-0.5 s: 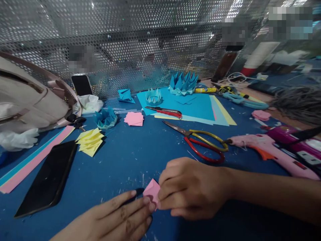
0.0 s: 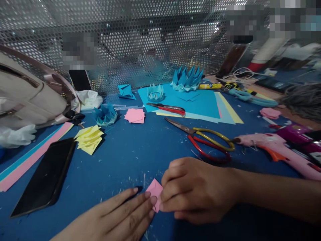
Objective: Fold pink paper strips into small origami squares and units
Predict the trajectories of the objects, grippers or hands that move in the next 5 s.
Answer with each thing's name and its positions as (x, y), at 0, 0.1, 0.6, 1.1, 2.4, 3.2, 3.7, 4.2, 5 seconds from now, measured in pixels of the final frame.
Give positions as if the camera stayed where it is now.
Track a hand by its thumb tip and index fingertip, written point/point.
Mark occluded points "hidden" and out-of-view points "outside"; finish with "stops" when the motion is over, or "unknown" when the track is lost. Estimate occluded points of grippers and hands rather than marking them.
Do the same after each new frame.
small folded pink paper: (155, 194) (155, 194) (155, 195) (155, 195) (154, 195) (155, 197) (155, 196) (155, 198) (158, 201)
left hand: (141, 235)/(157, 216) (141, 236)/(157, 216) (141, 235)/(157, 215) (142, 237)/(157, 219) (142, 232)/(157, 213) (140, 238)/(155, 218) (143, 230)/(157, 213) (146, 232)/(155, 214) (156, 205)/(156, 209)
right hand: (174, 218)/(163, 211) (173, 218)/(163, 211) (175, 220)/(163, 213) (174, 220)/(164, 213) (174, 222)/(165, 215) (175, 221)/(166, 215) (176, 223)/(166, 216) (175, 221)/(167, 218) (176, 234)/(161, 219)

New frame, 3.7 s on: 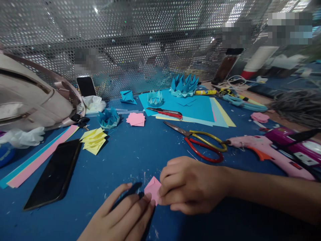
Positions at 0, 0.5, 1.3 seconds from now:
left hand: (143, 217)/(155, 205) (146, 217)/(154, 204) (155, 197)/(154, 201)
right hand: (172, 212)/(164, 206) (171, 210)/(164, 208) (172, 221)/(159, 210)

